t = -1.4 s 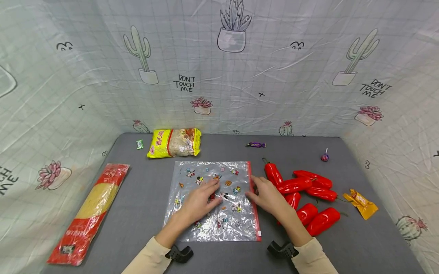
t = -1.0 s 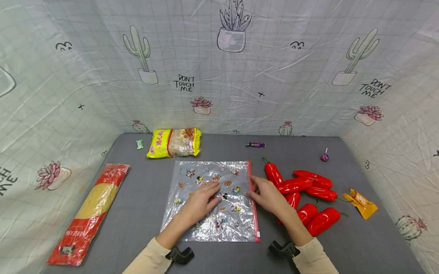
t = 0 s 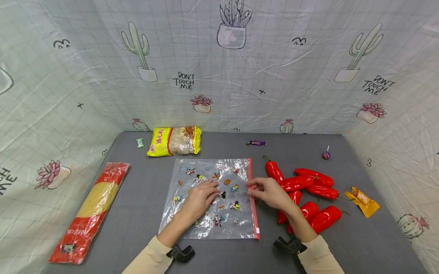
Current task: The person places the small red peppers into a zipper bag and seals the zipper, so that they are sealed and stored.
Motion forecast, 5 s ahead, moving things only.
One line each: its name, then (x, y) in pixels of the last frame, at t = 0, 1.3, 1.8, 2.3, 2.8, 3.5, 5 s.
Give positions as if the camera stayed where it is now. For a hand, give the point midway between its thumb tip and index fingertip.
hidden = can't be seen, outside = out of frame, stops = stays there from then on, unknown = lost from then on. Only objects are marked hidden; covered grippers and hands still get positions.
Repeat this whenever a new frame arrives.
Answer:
left hand: (218, 193) (216, 189) (215, 187) (214, 185) (211, 184) (209, 185) unknown
right hand: (245, 191) (252, 185) (253, 189) (253, 189) (253, 189) (251, 187) (305, 179)

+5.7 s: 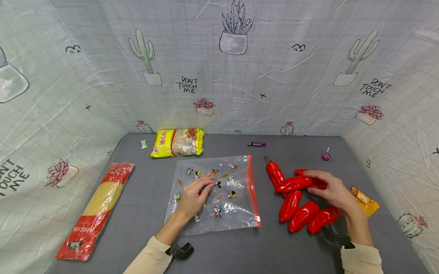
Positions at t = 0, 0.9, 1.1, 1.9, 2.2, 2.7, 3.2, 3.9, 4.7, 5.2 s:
red pepper: (295, 183) (290, 176) (285, 176) (249, 177) (242, 178) (235, 179) (233, 180) (232, 185) stops
right hand: (306, 183) (302, 178) (297, 177) (259, 180) (253, 180) (247, 181) (247, 181) (268, 170) (274, 170) (276, 172)

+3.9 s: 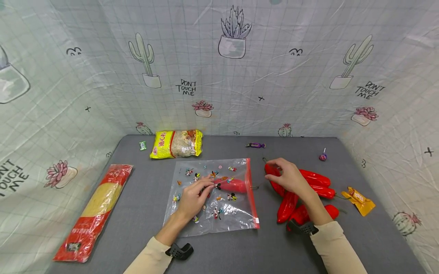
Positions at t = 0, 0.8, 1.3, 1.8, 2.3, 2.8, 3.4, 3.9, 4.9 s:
red pepper: (274, 178) (272, 182) (268, 178) (268, 175) (272, 185) (269, 191) (249, 189) (240, 189) (230, 184)
right hand: (266, 171) (272, 171) (274, 173) (277, 172) (282, 182) (275, 189) (260, 190) (254, 189) (243, 186)

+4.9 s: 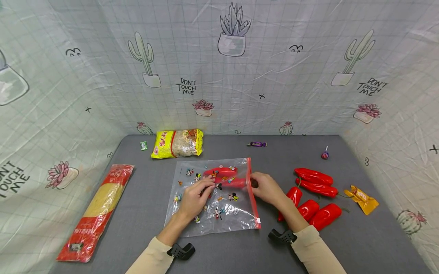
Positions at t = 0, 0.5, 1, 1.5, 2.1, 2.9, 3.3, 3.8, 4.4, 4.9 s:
red pepper: (293, 198) (293, 198) (293, 198) (293, 198) (288, 205) (280, 194) (272, 192) (255, 194) (242, 194) (235, 193)
right hand: (244, 185) (252, 183) (272, 184) (291, 186) (294, 194) (290, 189) (280, 189) (266, 191) (255, 192) (249, 192)

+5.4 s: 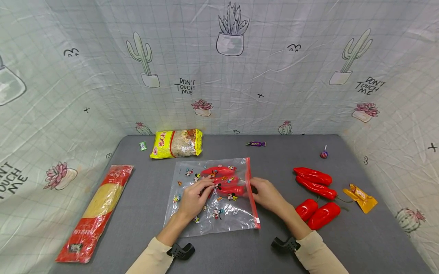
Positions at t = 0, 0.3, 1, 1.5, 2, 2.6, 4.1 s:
red pepper: (306, 209) (306, 209) (306, 209) (306, 209) (306, 209) (302, 216) (274, 196)
right hand: (243, 193) (241, 193) (256, 187) (275, 189) (293, 197) (309, 204) (285, 195)

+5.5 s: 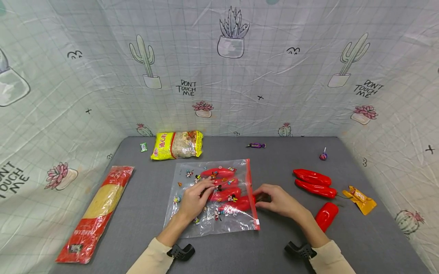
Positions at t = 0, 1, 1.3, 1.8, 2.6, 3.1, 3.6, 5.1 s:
red pepper: (237, 205) (227, 207) stops
red pepper: (326, 215) (326, 215) (326, 215) (326, 215) (325, 223) (318, 216) (305, 208) (254, 206)
right hand: (253, 202) (250, 199) (259, 196) (290, 196) (325, 207) (324, 211) (316, 208) (264, 203)

